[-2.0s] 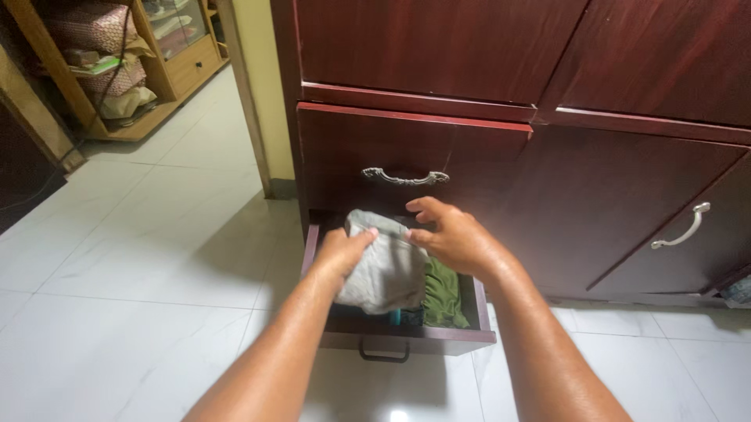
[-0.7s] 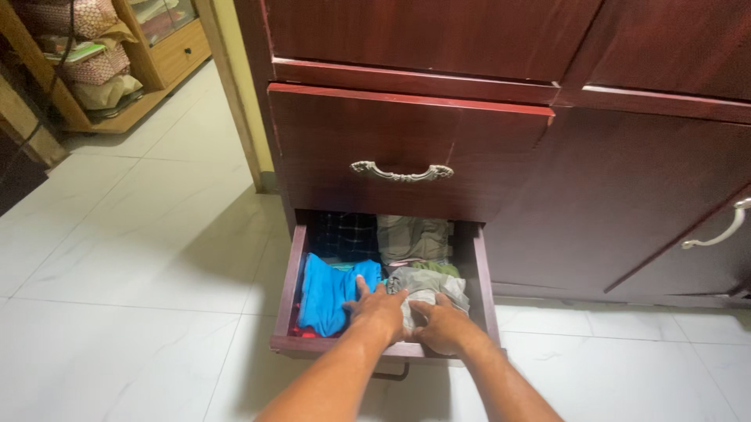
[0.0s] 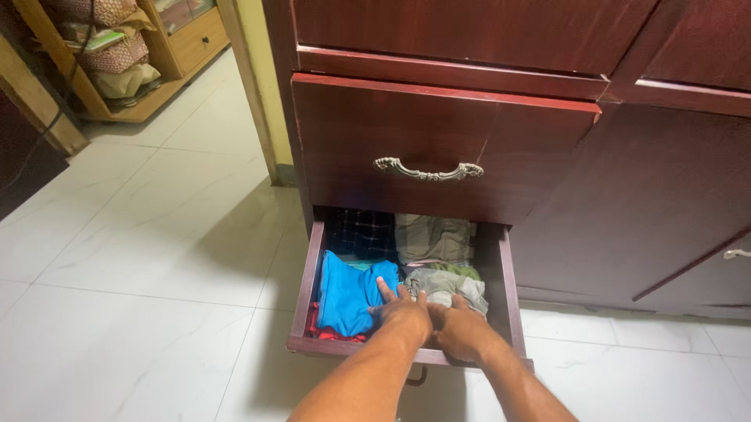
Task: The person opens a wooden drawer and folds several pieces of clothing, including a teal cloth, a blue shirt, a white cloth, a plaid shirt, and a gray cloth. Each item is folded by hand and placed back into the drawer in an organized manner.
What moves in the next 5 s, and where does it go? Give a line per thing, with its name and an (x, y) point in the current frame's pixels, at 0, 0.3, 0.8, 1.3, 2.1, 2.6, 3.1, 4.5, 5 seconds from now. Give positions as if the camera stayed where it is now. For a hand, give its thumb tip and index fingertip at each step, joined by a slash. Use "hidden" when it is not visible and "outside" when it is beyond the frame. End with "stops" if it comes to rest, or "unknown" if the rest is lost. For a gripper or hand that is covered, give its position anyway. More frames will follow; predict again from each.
gray folded garment: (444, 298) (442, 297) (444, 299) (443, 297) (443, 296) (443, 295) (442, 295) (442, 296) (455, 314)
left hand: (420, 344)/(422, 292) (423, 335)/(419, 293) (416, 347)/(420, 293) (420, 341)/(421, 292) (417, 341)/(420, 292) (419, 346)/(421, 292) (437, 338)/(421, 294) (417, 335)/(417, 294) (398, 242)/(392, 247)
right hand: (425, 337)/(425, 303) (437, 321)/(438, 317) (444, 321)/(442, 322) (445, 333)/(440, 326) (443, 332)/(440, 324) (424, 345)/(437, 315) (433, 334)/(439, 314) (430, 332)/(438, 313) (443, 306)/(443, 285)

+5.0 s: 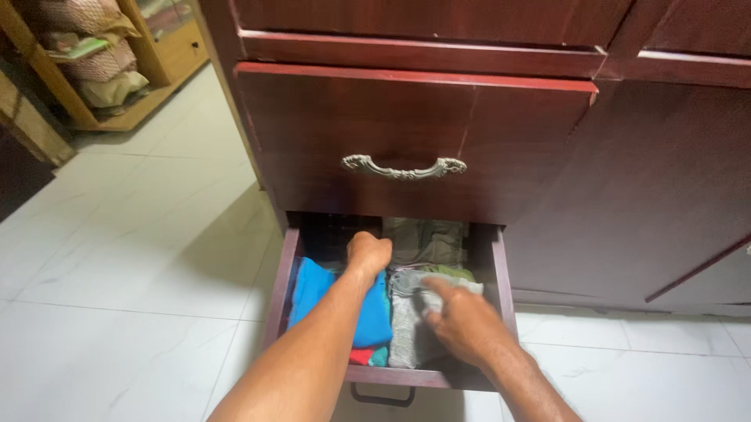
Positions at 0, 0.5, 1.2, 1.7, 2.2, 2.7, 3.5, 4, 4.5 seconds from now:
white plaid shorts: (425, 243) (418, 243) (419, 251) (399, 275) (343, 230) (295, 272) (341, 318) (305, 402) (304, 298)
left hand: (384, 244)/(378, 249) (389, 250)/(391, 255) (384, 228)/(397, 229) (364, 223)/(395, 224) (241, 230)/(298, 209) (192, 229)/(285, 215) (259, 240)/(332, 239) (256, 255)/(323, 256) (222, 229)/(272, 237)
right hand: (427, 314)/(428, 290) (415, 341)/(417, 306) (418, 334)/(419, 306) (503, 265)/(493, 282) (472, 217)/(462, 188) (408, 250)/(408, 222) (427, 276)/(414, 253) (226, 281)/(257, 232) (429, 233)/(405, 263)

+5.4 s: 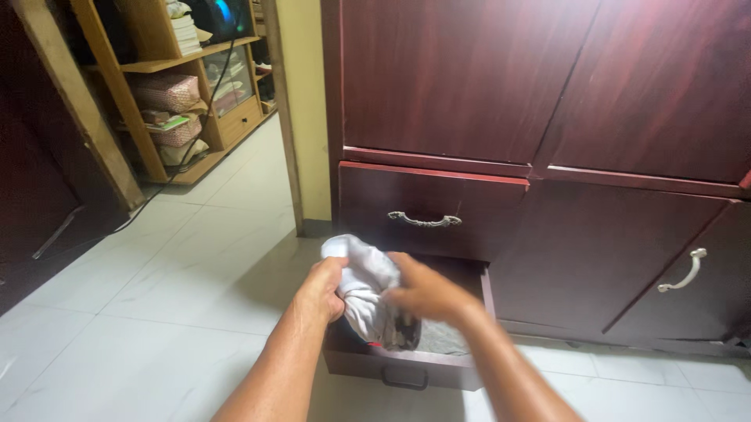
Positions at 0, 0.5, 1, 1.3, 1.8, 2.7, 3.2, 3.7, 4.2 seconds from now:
white plaid shorts: (368, 293) (416, 271) (424, 245) (400, 246) (399, 253) (390, 245) (378, 238) (378, 225) (422, 240)
left hand: (347, 256)/(360, 255) (385, 274)/(400, 288) (399, 343)/(394, 277) (410, 294)/(403, 264) (389, 271)/(393, 267) (383, 250)/(383, 248) (335, 205)/(359, 203) (335, 199)/(365, 193) (353, 239)/(386, 214)
right hand: (385, 299)/(390, 258) (450, 208)/(445, 199) (461, 171)/(467, 163) (431, 174)/(434, 164) (453, 173)/(455, 160) (439, 176)/(441, 160) (437, 239)/(434, 243) (421, 224)/(400, 215) (454, 239)/(446, 228)

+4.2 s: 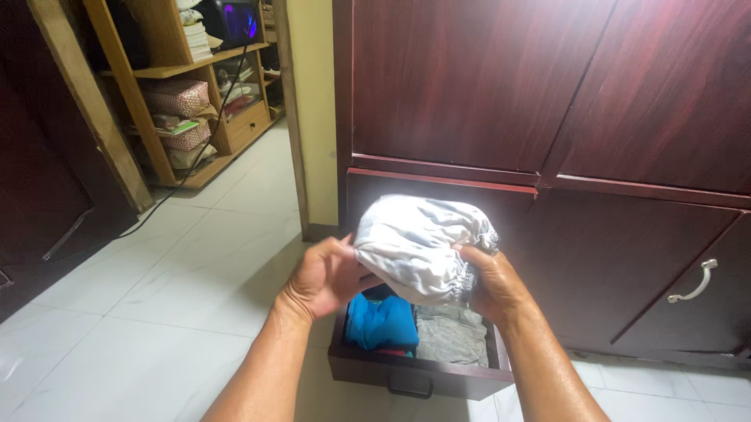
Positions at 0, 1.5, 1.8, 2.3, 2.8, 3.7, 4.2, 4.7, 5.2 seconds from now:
white plaid shorts: (422, 249) (390, 318) (391, 321) (388, 327) (392, 328) (393, 327) (394, 326) (380, 332) (380, 332)
left hand: (354, 248)/(387, 223) (373, 338)/(386, 312) (368, 342)/(379, 312) (365, 347)/(378, 312) (368, 344)/(377, 311) (405, 362)/(393, 305) (407, 358)/(394, 302) (431, 293)/(437, 289) (452, 302)/(449, 300)
right hand: (455, 248)/(446, 236) (409, 324)/(421, 318) (418, 314)/(426, 291) (413, 362)/(417, 329) (408, 362)/(416, 333) (409, 358)/(422, 312) (414, 340)/(420, 318) (454, 319)/(455, 320) (458, 326)/(459, 331)

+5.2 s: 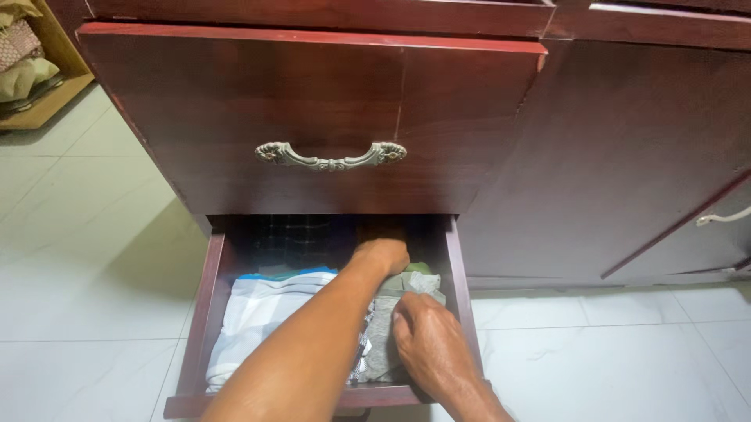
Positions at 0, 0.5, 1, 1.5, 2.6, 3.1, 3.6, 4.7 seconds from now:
royal blue shorts: (379, 239) (381, 248) (209, 406) outside (205, 406) (82, 328) (25, 324) (140, 310)
left hand: (399, 258)/(397, 252) (358, 260)/(354, 243) (134, 241)/(149, 170) outside/(49, 249) outside/(116, 326) outside/(30, 178) unknown
right hand: (401, 314)/(404, 319) (421, 286)/(429, 278) unknown

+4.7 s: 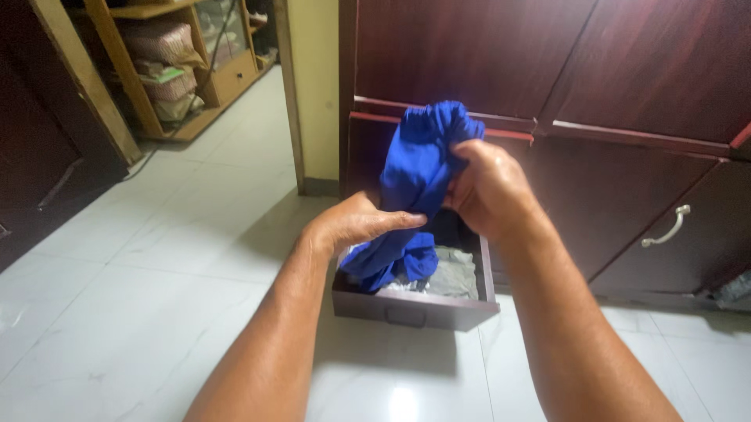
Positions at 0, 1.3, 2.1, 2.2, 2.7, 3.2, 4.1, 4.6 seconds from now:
royal blue shorts: (413, 197) (411, 235) (402, 211) (403, 211) (382, 217) (382, 210) (408, 208) (399, 201)
left hand: (420, 224)/(414, 221) (411, 199)/(414, 213) (347, 162)/(360, 170) (352, 154)/(358, 156) (343, 139)/(357, 154) (337, 150)/(339, 154) (336, 142)/(337, 124) (330, 164)/(333, 119)
right hand: (459, 139)/(444, 148) (428, 171)/(428, 185) (478, 178)/(477, 178) (478, 176)/(470, 175) (419, 220)/(415, 206) (484, 144)/(471, 133) (517, 141)/(509, 134) (498, 161)/(490, 133)

